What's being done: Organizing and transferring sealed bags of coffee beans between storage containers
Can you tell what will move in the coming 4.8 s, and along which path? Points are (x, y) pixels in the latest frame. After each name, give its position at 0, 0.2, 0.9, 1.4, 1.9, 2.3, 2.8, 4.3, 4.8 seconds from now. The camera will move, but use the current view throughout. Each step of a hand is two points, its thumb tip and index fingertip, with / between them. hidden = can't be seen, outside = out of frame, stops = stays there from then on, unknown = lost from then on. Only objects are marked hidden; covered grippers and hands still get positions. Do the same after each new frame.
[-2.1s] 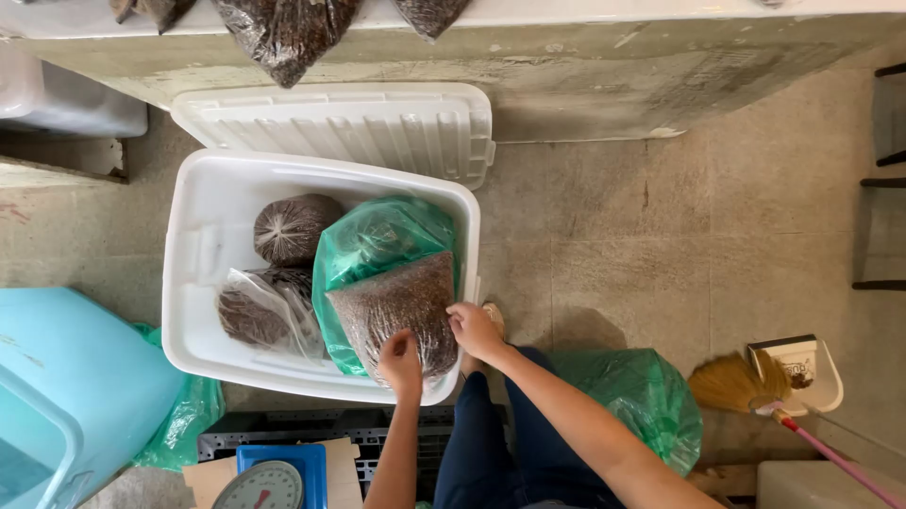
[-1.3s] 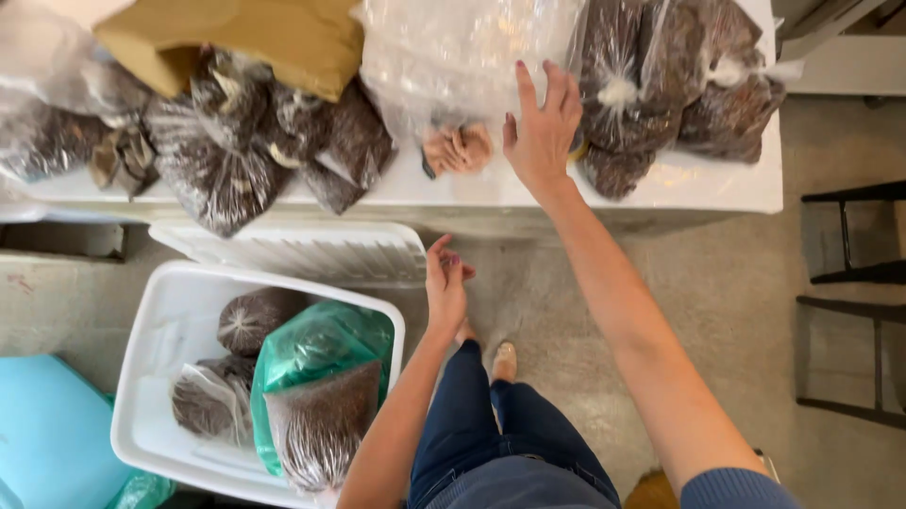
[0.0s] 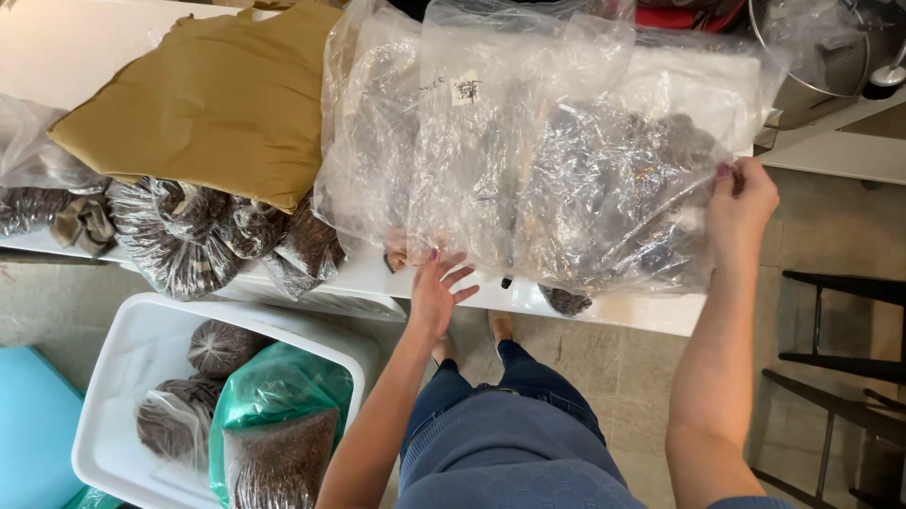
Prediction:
plain clear plastic bag: (368, 127) (368, 127) hidden hidden hidden hidden hidden (430, 156) (533, 136)
clear plastic bag with label: (474, 141) (479, 146) (440, 184) (458, 214) (474, 200) (475, 156) (437, 262) (238, 407) (377, 235)
crinkled clear plastic bag: (637, 170) (627, 172) (662, 205) stops
left hand: (436, 253)/(444, 249) (461, 264)/(468, 265) (353, 306)/(358, 303) (378, 321)/(366, 305) (376, 368)/(364, 366) (430, 340)/(429, 327) (361, 383)/(303, 369) (182, 447)/(153, 412) unknown
right hand: (728, 173)/(720, 182) (709, 164)/(705, 165) (544, 90)/(589, 29) (453, 340)/(447, 337) (462, 101)/(450, 134) (519, 61)/(496, 75) (411, 397)/(442, 402) (506, 192)/(505, 180) unknown

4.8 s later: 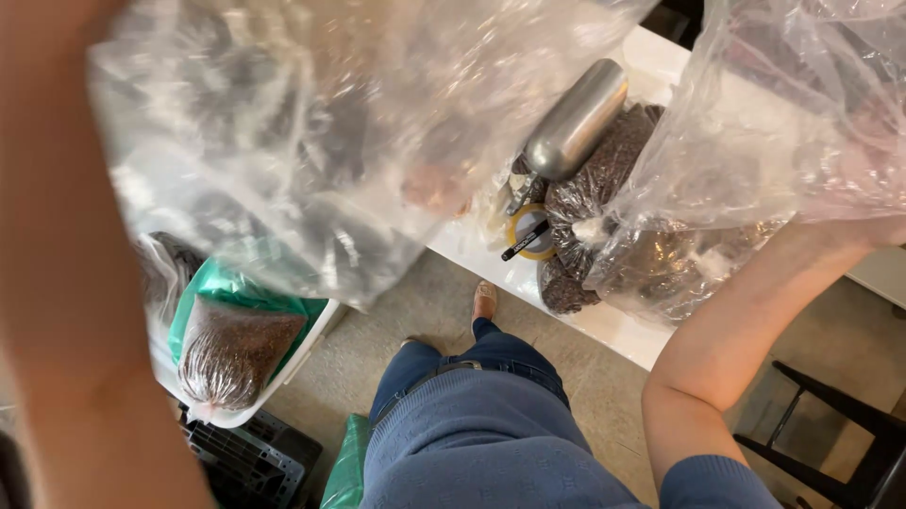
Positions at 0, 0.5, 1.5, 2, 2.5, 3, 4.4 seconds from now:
knotted clear bag of coffee beans: (238, 353) (238, 353) (238, 353) (238, 353) (230, 341) (233, 324) (168, 365)
plain clear plastic bag: (600, 109) (807, 129) (197, 477) outside outside outside (148, 362)
clear plastic bag with label: (401, 160) (515, 98) (521, 122) (521, 122) hidden hidden hidden

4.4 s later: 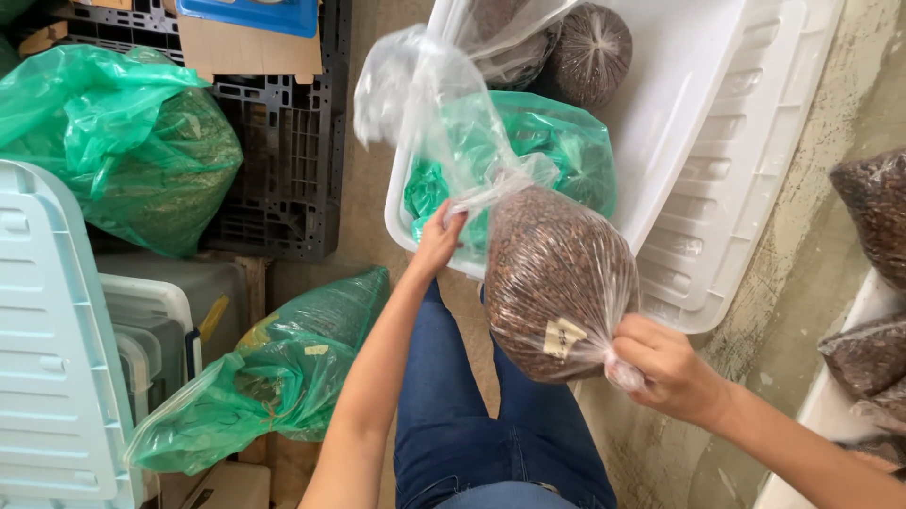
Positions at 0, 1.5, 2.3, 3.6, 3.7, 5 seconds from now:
knotted clear bag of coffee beans: (558, 283) (541, 234) (560, 248) (577, 250) (573, 247) (575, 256)
plain clear plastic bag: (439, 120) (480, 142) (501, 118) (525, 127) (514, 126) (528, 127)
left hand: (463, 207)/(457, 195) (477, 249)/(479, 244) (497, 218)/(475, 213) (515, 259)/(514, 253) (520, 263)/(518, 260) (567, 258)/(560, 256)
right hand: (605, 360)/(628, 366) (581, 271)/(581, 284) (596, 311)/(592, 316) (552, 238)/(554, 230) (553, 237)/(555, 230) (591, 215)/(590, 237)

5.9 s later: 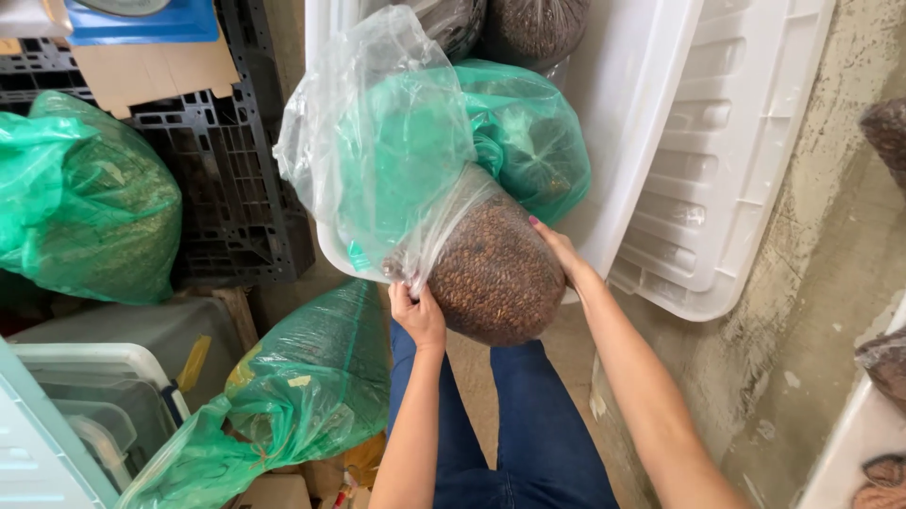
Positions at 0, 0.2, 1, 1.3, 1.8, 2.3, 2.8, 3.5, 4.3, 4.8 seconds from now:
knotted clear bag of coffee beans: (488, 266) (448, 271) (440, 261) (436, 268) (475, 256) (463, 240) (466, 249) (462, 243) (437, 299) (401, 305)
plain clear plastic bag: (379, 141) (342, 150) (334, 158) (339, 152) (406, 138) (399, 142) (396, 141) (393, 142) (365, 177) (350, 202)
left hand: (412, 278)/(415, 287) (370, 285)/(372, 289) (365, 285)/(370, 294) (360, 289)/(366, 294) (397, 263)/(400, 258) (477, 202)/(471, 176) (471, 202)/(469, 177) (468, 184)/(470, 185) (420, 295)/(402, 314) (344, 308)/(335, 334)
right hand: (522, 216)/(526, 227) (495, 245)/(517, 250) (475, 196)/(477, 201) (475, 234)/(480, 222) (493, 263)/(524, 246) (447, 273)/(477, 246) (491, 216)/(507, 198) (478, 193)/(491, 187) (454, 276)/(459, 270) (452, 288)/(449, 273)

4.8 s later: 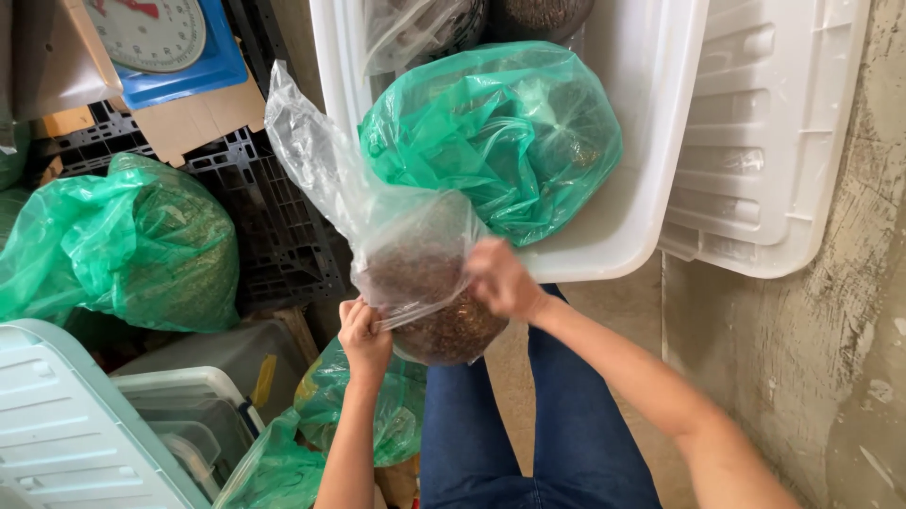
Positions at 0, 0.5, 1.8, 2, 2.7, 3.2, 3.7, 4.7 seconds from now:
knotted clear bag of coffee beans: (432, 294) (422, 280) (463, 233) (463, 231) (459, 231) (461, 230) (469, 228) (556, 208)
plain clear plastic bag: (368, 198) (370, 175) (419, 161) (421, 156) (425, 157) (427, 152) (422, 151) (484, 110)
left hand: (379, 305)/(373, 330) (358, 290)/(365, 298) (448, 253)/(451, 241) (463, 211)/(458, 207) (444, 235)/(458, 225) (407, 234)/(405, 234) (425, 233)/(434, 229) (540, 237)/(530, 242)
right hand: (479, 269)/(475, 256) (488, 217)/(483, 228) (496, 248)/(518, 253) (485, 248)/(506, 248) (485, 245)/(496, 245) (457, 269)/(492, 228) (451, 294)/(484, 258) (597, 235)/(636, 209)

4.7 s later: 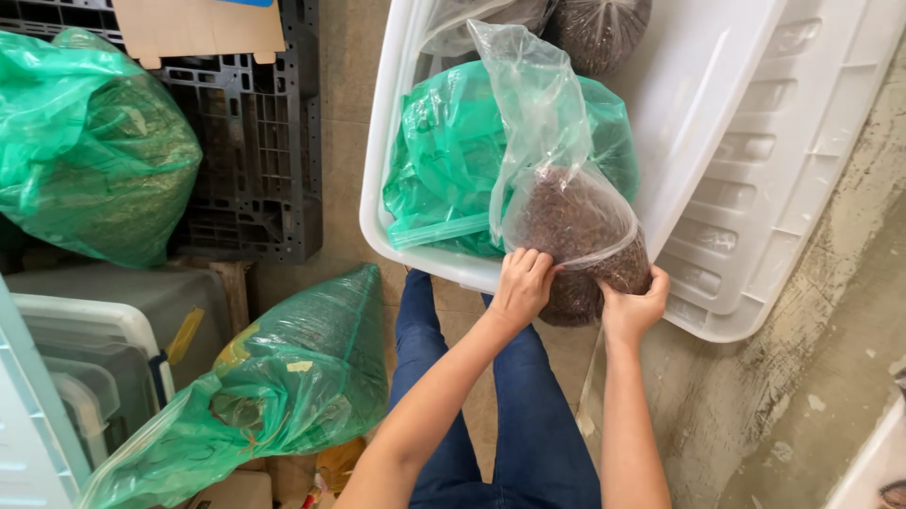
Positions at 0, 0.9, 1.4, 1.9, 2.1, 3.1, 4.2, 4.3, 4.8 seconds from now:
knotted clear bag of coffee beans: (576, 243) (614, 196) (615, 184) (604, 225) (603, 214) (522, 211) (528, 226) (526, 223) (572, 217)
plain clear plastic bag: (545, 134) (583, 103) (585, 99) (586, 126) (585, 116) (515, 126) (500, 68) (509, 70) (554, 67)
left hand: (561, 266)/(549, 267) (567, 208)/(561, 212) (566, 199)/(563, 194) (556, 228)/(555, 235) (561, 217)/(557, 229) (436, 223)/(441, 217) (449, 203)/(454, 204) (454, 203)/(461, 199) (571, 216)/(582, 186)
right hand: (600, 277)/(642, 263) (654, 192)/(684, 200) (655, 185)/(680, 196) (591, 286)/(636, 273) (600, 283)/(622, 284) (482, 286)/(522, 261) (582, 242)/(594, 242) (576, 238)/(586, 238) (630, 224)/(633, 218)

